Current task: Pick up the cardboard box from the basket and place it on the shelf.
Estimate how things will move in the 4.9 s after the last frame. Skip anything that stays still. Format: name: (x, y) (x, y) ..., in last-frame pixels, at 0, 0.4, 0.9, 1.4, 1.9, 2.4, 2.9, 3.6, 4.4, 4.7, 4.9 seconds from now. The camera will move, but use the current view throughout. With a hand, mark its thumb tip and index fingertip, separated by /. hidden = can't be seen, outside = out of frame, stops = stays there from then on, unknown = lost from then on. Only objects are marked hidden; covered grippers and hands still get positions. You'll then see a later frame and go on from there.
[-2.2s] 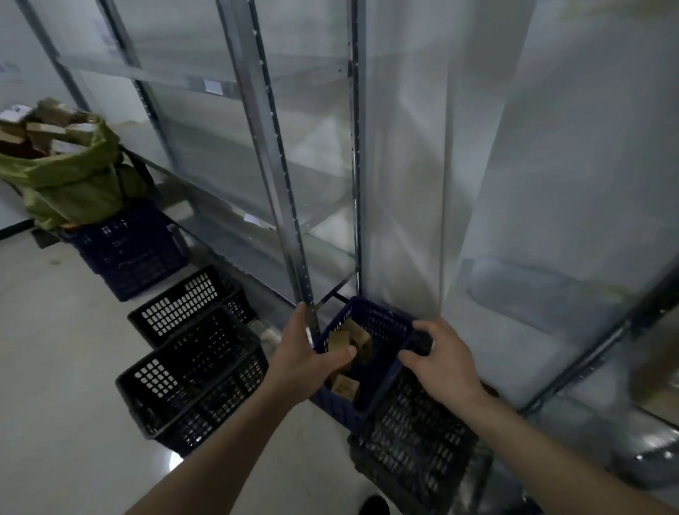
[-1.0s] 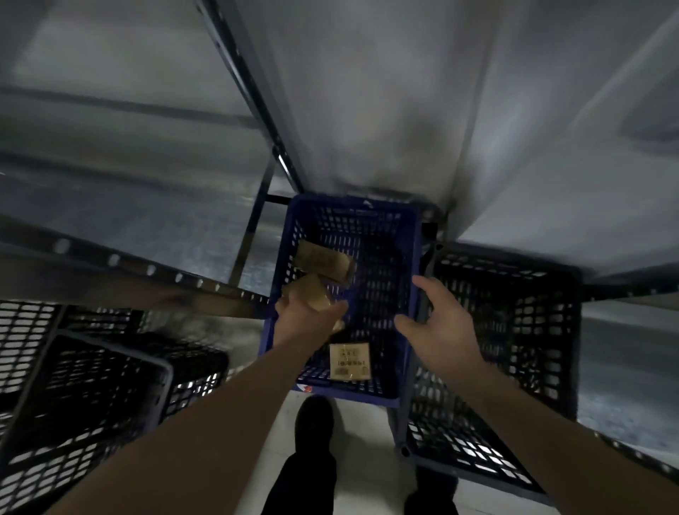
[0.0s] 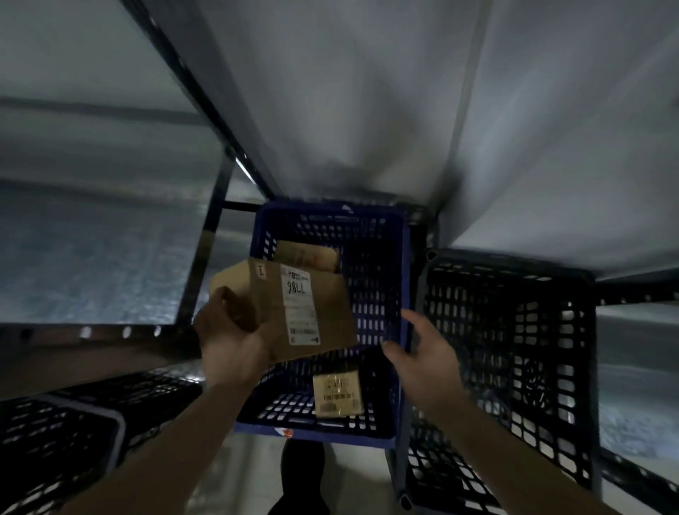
large cardboard box marked 7786: (289, 309) (402, 326) (416, 358) (423, 362) (560, 400) hidden hidden hidden hidden hidden hidden
left hand: (284, 316)/(256, 300) (348, 330)/(339, 290) (387, 319)/(338, 313) (410, 357)/(384, 319) (558, 414)/(474, 281) unknown
right hand: (387, 340)/(401, 308) (462, 323)/(506, 301) (462, 369)/(481, 387) (449, 360)/(462, 354) outside unknown

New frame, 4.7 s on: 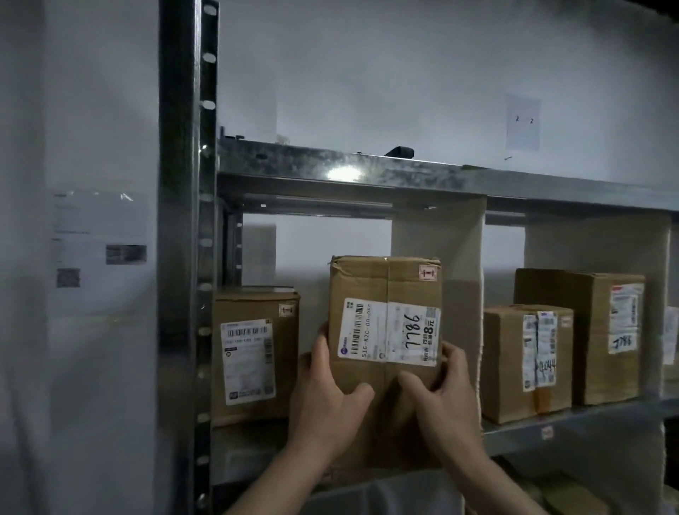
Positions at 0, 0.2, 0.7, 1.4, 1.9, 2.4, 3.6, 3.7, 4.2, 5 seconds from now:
large cardboard box marked 7786: (384, 359) (381, 354) (378, 349) (380, 339) (380, 339) (380, 339) hidden hidden hidden hidden
left hand: (368, 383)/(333, 322) (376, 393)/(335, 326) (371, 397)/(340, 344) (361, 423)/(309, 359) outside/(247, 437) outside outside outside outside outside
right hand: (397, 374)/(424, 342) (393, 388)/(424, 342) (390, 388)/(420, 343) (409, 426)/(447, 367) outside/(419, 456) outside outside outside outside outside

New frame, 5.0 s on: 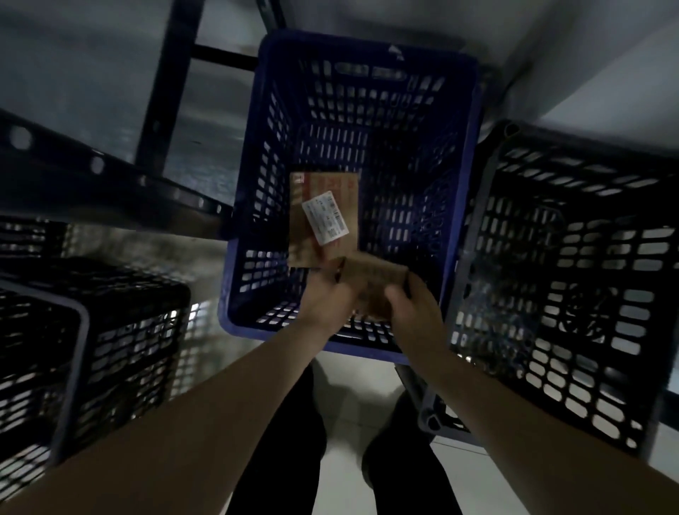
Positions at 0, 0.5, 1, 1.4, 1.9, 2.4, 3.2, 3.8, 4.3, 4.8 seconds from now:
narrow cardboard box with black print: (372, 284) (483, 256) (512, 226) (575, 236) (461, 292) (522, 240) (508, 260) hidden hidden hidden
left hand: (367, 270)/(371, 263) (458, 228)/(465, 215) (430, 170)/(476, 203) (534, 146)/(523, 181) (455, 287)/(458, 232) (556, 256)/(491, 166) (507, 242)/(490, 212) unknown
right hand: (388, 282)/(381, 272) (535, 198)/(527, 203) (623, 200)/(533, 197) (653, 140)/(633, 161) (473, 288)/(498, 239) (609, 200)/(515, 205) (566, 208)/(498, 222) unknown

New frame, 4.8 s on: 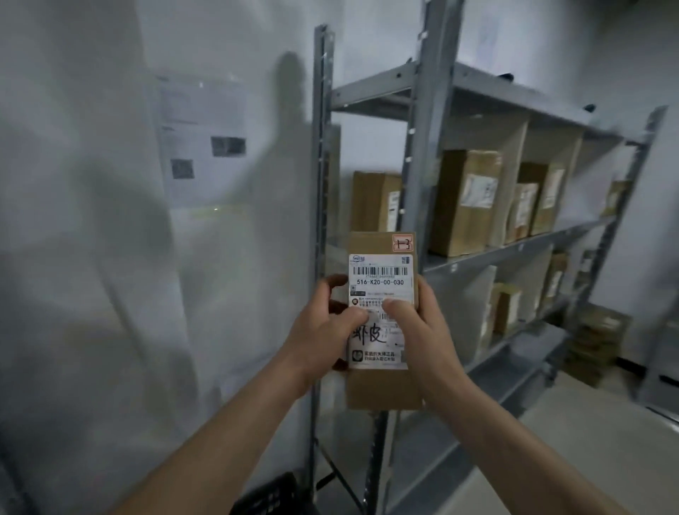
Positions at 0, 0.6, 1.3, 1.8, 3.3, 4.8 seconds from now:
narrow cardboard box with black print: (382, 320) (654, 258) (666, 221) (676, 208) (614, 192) (602, 191)
left hand: (362, 307)/(358, 279) (635, 247)/(621, 222) (665, 216)/(651, 204) (677, 205)/(668, 192) (607, 194)/(598, 181) (589, 200)/(571, 186)
right hand: (385, 308)/(393, 271) (654, 245)/(655, 222) (675, 214)/outside outside (610, 195)/(609, 183) (586, 202)/(581, 190)

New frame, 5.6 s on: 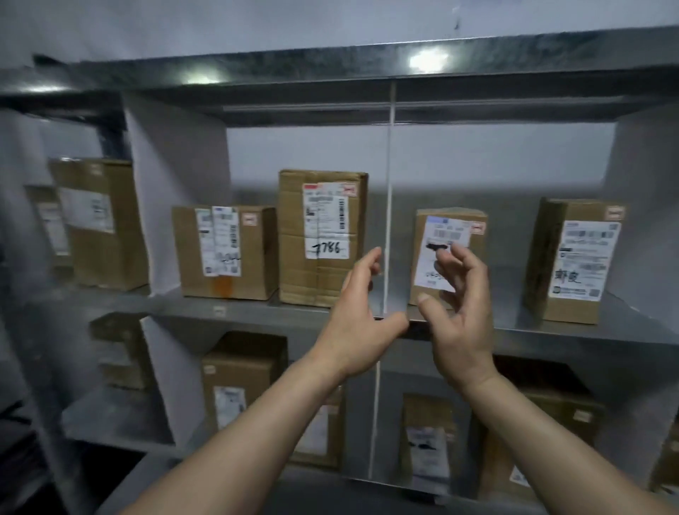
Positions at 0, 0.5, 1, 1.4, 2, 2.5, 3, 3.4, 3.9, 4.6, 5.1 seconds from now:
left hand: (406, 314)/(381, 247) (18, 343)/(30, 287) outside outside outside outside outside outside (2, 438)/(10, 436) (11, 485)/(17, 478) (8, 491)/(11, 492)
right hand: (420, 295)/(446, 246) (66, 321)/(106, 264) outside outside outside outside outside outside/(23, 350) (7, 445)/(43, 418) (13, 494)/(45, 470) (17, 494)/(36, 489)

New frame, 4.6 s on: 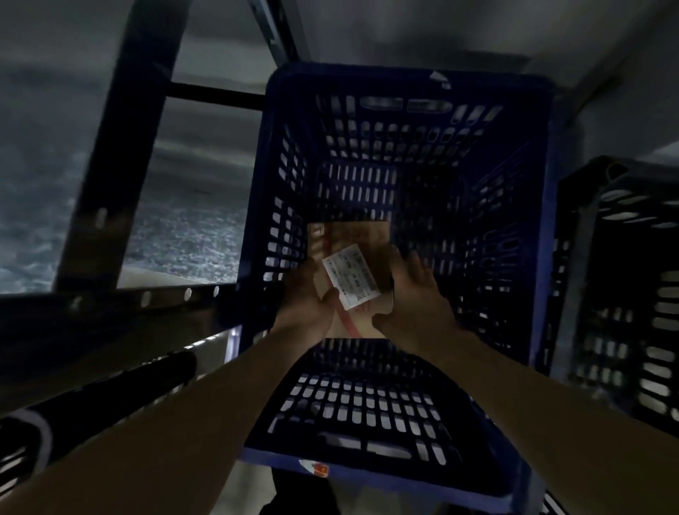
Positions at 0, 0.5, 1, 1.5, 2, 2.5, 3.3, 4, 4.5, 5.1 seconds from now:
cardboard box with red stripe and print: (350, 278) (365, 286) (424, 271) hidden hidden hidden hidden hidden hidden hidden
left hand: (337, 287)/(320, 257) (334, 292)/(328, 283) (408, 265)/(345, 220) unknown
right hand: (374, 316)/(392, 244) (376, 308)/(389, 278) (483, 291)/(525, 212) unknown

